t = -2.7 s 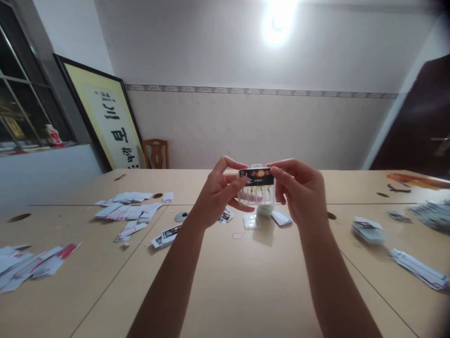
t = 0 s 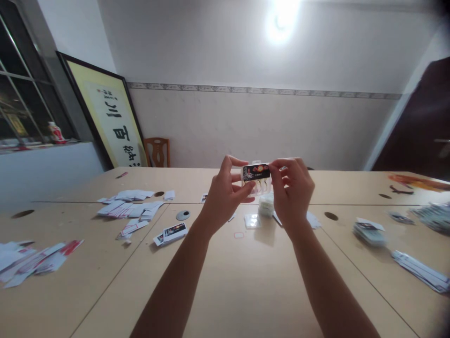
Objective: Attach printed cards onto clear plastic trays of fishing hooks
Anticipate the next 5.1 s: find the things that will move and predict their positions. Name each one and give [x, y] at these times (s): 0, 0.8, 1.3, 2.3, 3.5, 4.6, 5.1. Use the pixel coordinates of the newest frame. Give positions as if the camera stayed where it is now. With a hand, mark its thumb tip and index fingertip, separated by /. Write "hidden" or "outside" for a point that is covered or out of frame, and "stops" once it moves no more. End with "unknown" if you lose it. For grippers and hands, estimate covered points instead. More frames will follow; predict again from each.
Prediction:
black printed sticker card: [257, 172] [257, 174] [259, 176] [262, 177] [264, 179] stops
left hand: [263, 184]/[247, 170] [261, 182]/[247, 171] [261, 184]/[249, 174] [254, 169]/[249, 173] [254, 168]/[248, 173] [254, 168]/[251, 173] [259, 174]/[251, 173]
right hand: [275, 167]/[270, 170] [271, 168]/[270, 172] [266, 169]/[274, 170] [262, 174]/[262, 175] [258, 178]/[265, 176] stops

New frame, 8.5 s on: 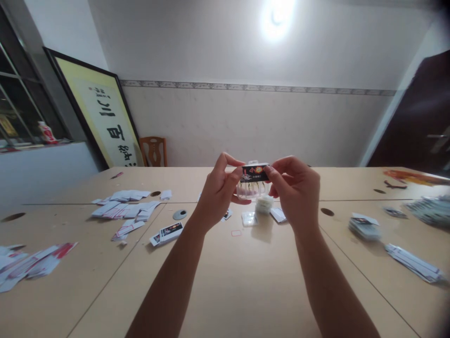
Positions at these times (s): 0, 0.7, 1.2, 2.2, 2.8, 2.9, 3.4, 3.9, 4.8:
left hand: [244, 167]/[241, 170] [247, 169]/[242, 172] [248, 169]/[242, 172] [247, 167]/[242, 171] [248, 169]/[245, 172] [247, 168]/[243, 170] [247, 178]/[237, 166] [246, 178]/[237, 166] [246, 174]/[235, 165]
right hand: [266, 169]/[271, 175] [267, 168]/[274, 175] [268, 167]/[274, 175] [270, 166]/[275, 170] [267, 165]/[277, 172] [268, 165]/[275, 171] [265, 173]/[264, 163] [257, 175]/[263, 164] [247, 175]/[254, 162]

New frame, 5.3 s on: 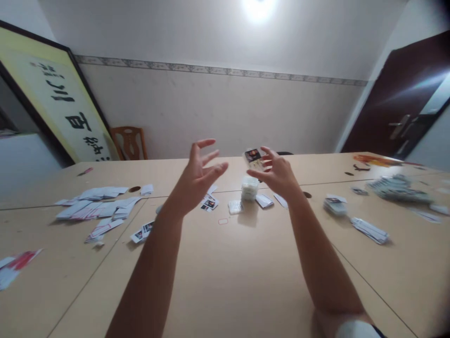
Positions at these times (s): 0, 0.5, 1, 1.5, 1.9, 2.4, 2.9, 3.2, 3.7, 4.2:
clear plastic tray of fishing hooks: [255, 161] [340, 198] [335, 200] [334, 201] [333, 204] stops
black printed sticker card: [252, 155] [340, 194] [333, 198] [333, 199] [331, 202] stops
black printed sticker card: [210, 203] [210, 203] [210, 203] [210, 203] [210, 203] [209, 205] [208, 206] [205, 188] [204, 172] [200, 166]
left hand: [229, 165]/[215, 146] [208, 157]/[193, 138] [208, 154]/[193, 138] [201, 154]/[187, 138] [172, 143]/[161, 134] [182, 148]/[175, 142] [198, 157]/[193, 151] [202, 174]/[203, 176] [205, 171]/[204, 167] [213, 170]/[212, 170]
right hand: [247, 173]/[260, 149] [334, 199]/[340, 196] [328, 203]/[344, 193] [327, 198]/[347, 189] [242, 202]/[242, 197] [214, 204]/[220, 203] [213, 199]/[217, 201] [216, 184]/[218, 187] [211, 168]/[214, 170] [211, 166]/[207, 167]

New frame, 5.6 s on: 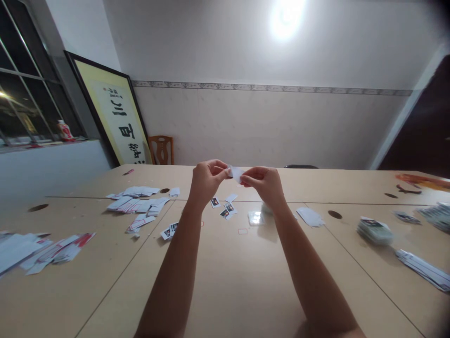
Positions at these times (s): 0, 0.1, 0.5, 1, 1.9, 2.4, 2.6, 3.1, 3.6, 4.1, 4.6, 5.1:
black printed sticker card: [231, 172] [230, 172] [228, 169] [222, 171] [220, 172] [220, 168] [219, 168] [219, 167] [218, 166] [218, 163] [229, 165] [235, 168]
white sticker backing paper: [237, 175] [237, 175] [239, 173] [236, 174] [236, 178] [236, 172] [235, 172] [236, 170] [234, 168] [260, 169] [306, 175] [315, 214]
left hand: [233, 170]/[230, 171] [233, 170]/[229, 171] [229, 168]/[224, 170] [219, 169]/[216, 171] [215, 170]/[215, 167] [214, 166]/[214, 163] [214, 166]/[213, 163] [214, 165]/[213, 162] [213, 164]/[211, 162] [211, 161]/[210, 159] [223, 162]/[222, 160] [229, 165]/[229, 163]
right hand: [241, 177]/[241, 179] [240, 177]/[241, 179] [242, 176]/[245, 179] [242, 178]/[246, 180] [245, 180]/[249, 181] [246, 175]/[250, 176] [245, 174]/[250, 175] [246, 172]/[250, 175] [246, 172]/[251, 174] [267, 167]/[271, 162] [311, 176]/[315, 175] [316, 206]/[316, 208]

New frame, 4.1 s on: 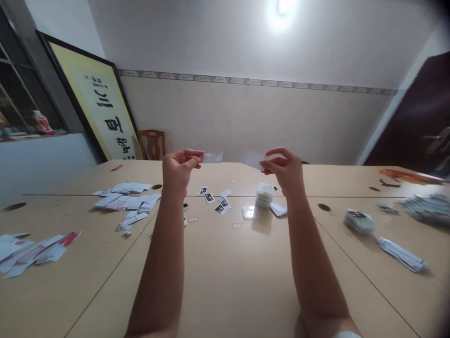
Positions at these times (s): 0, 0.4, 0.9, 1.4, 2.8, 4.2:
black printed sticker card: [212, 158] [222, 159] [228, 163] [233, 169] [249, 167] [252, 171]
white sticker backing paper: [254, 161] [298, 169] [306, 207] [311, 207] stops
left hand: [204, 156]/[204, 153] [216, 157]/[215, 155] [223, 160]/[223, 158] [231, 167]/[230, 164] [253, 172]/[249, 164] [246, 172]/[247, 164]
right hand: [260, 161]/[264, 157] [303, 171]/[306, 170] [306, 200]/[307, 202] [307, 180]/[307, 179] [250, 165]/[254, 160] [250, 169]/[251, 162]

